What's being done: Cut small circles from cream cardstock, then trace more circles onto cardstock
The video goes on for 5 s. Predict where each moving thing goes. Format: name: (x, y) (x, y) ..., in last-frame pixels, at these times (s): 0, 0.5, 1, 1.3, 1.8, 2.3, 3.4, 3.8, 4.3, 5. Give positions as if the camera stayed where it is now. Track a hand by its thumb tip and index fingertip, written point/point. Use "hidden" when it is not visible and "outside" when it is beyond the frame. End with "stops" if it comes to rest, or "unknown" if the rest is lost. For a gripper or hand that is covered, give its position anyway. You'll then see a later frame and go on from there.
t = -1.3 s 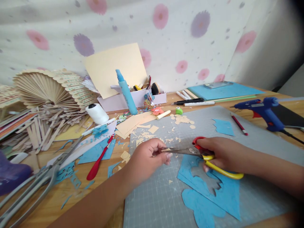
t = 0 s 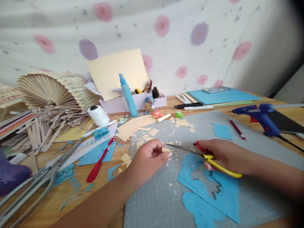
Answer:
scissors with red and yellow handles: (203, 155) (201, 156) (201, 157) (202, 157) (202, 158) (204, 159) (204, 158) (204, 159) (206, 153) (212, 126)
small cream cardstock circle: (166, 150) (167, 152) (168, 154) (168, 154) (169, 157) (170, 159) (171, 160) (171, 160) (170, 157) (161, 121)
left hand: (172, 154)/(164, 155) (172, 156)/(166, 154) (172, 158)/(164, 158) (173, 159)/(164, 159) (173, 160)/(165, 162) (170, 162)/(166, 162) (173, 163)/(166, 165) (173, 163)/(165, 165) (174, 161)/(166, 163) (167, 126)/(165, 127)
right hand: (203, 163)/(207, 159) (200, 166)/(205, 161) (200, 167)/(204, 162) (199, 168)/(204, 162) (200, 165)/(209, 160) (203, 170)/(206, 162) (203, 171)/(208, 163) (202, 169)/(207, 163) (205, 162)/(209, 162) (207, 135)/(214, 136)

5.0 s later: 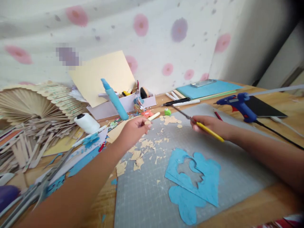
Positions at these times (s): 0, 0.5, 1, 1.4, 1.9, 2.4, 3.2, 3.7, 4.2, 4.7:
scissors with red and yellow handles: (195, 122) (185, 117) (176, 121) (174, 118) (179, 121) (171, 118) (174, 113) (158, 120) (112, 115) (154, 128)
left hand: (153, 126)/(152, 128) (173, 118)/(172, 118) (198, 127)/(193, 130) (194, 126)/(189, 132) (181, 133)/(181, 139) (166, 122)/(162, 133) (166, 120)/(168, 137) (140, 140)/(146, 160) (103, 120)/(107, 131) (145, 143)/(141, 152)
right hand: (190, 131)/(197, 131) (189, 122)/(195, 123) (185, 127)/(186, 123) (187, 128)/(184, 114) (191, 124)/(191, 114) (181, 129)/(181, 125) (185, 128)/(181, 123) unknown

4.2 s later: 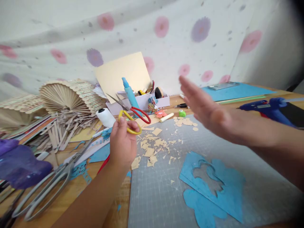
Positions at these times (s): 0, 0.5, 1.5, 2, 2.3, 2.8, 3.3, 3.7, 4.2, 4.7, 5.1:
scissors with red and yellow handles: (127, 111) (165, 128) (165, 142) (165, 142) (165, 142) (163, 144) (164, 144) (156, 123) (184, 113) (208, 114) (220, 114)
left hand: (125, 113)/(128, 124) (161, 140)/(156, 148) unknown
right hand: (208, 120)/(177, 80) (188, 94)/(187, 100) unknown

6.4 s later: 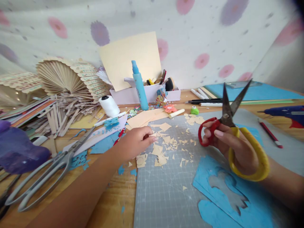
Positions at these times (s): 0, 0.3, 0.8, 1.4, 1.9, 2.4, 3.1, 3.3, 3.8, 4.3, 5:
scissors with red and yellow handles: (228, 124) (210, 154) (204, 165) (202, 163) (201, 163) (204, 163) (207, 159) (208, 161) (204, 162) stops
small cream cardstock scrap: (154, 136) (165, 137) (174, 148) (175, 151) (175, 151) (173, 150) (159, 139) (161, 137) (165, 140) (170, 148) (172, 152)
left hand: (155, 138)/(150, 143) (167, 140)/(166, 146) (176, 156)/(173, 158) (176, 157)/(176, 161) (176, 158)/(174, 162) (176, 152)/(170, 158) (167, 138)/(170, 145) (165, 136)/(169, 138) (169, 146)/(159, 144) (173, 154)/(167, 152) (177, 158)/(168, 155)
right hand: (215, 129)/(207, 132) (200, 164)/(195, 149) (199, 178)/(195, 165) (198, 182)/(197, 167) (198, 181)/(198, 169) (196, 176)/(216, 172) (202, 176)/(194, 158) (203, 186)/(192, 150) (197, 180)/(195, 161) unknown

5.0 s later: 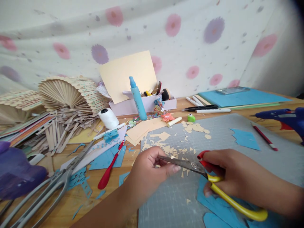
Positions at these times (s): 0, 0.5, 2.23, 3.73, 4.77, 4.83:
scissors with red and yellow handles: (205, 173) (212, 167) (201, 168) (186, 158) (191, 168) (191, 167)
small cream cardstock scrap: (173, 162) (168, 155) (167, 154) (211, 219) (165, 154) (165, 155)
left hand: (178, 168)/(168, 167) (173, 157)/(168, 160) (171, 155)/(166, 162) (212, 226)/outside (169, 159)/(165, 157) (169, 159)/(163, 157)
right hand: (208, 186)/(216, 179) (212, 188)/(203, 172) (198, 173)/(202, 177) (186, 187)/(180, 158) (200, 182)/(195, 174) (201, 180)/(194, 170)

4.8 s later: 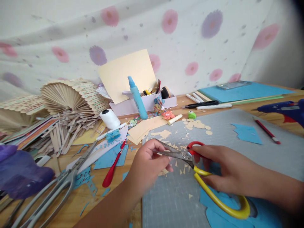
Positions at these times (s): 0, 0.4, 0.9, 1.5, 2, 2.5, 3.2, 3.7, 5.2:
scissors with red and yellow handles: (192, 163) (193, 158) (192, 156) (195, 159) (199, 161) (202, 163) (183, 152) (197, 134) (194, 161)
small cream cardstock scrap: (166, 152) (164, 147) (164, 149) (165, 152) (163, 148) (167, 149) (200, 189) (191, 169) (167, 149)
left hand: (170, 156)/(164, 155) (166, 153)/(167, 154) (168, 151)/(168, 152) (169, 155)/(166, 156) (167, 150)/(165, 155) (169, 147)/(171, 154) (199, 180)/(195, 195) (191, 166)/(196, 174) (170, 148)/(166, 147)
right hand: (203, 176)/(195, 166) (203, 172)/(188, 149) (201, 171)/(189, 156) (202, 171)/(193, 161) unknown

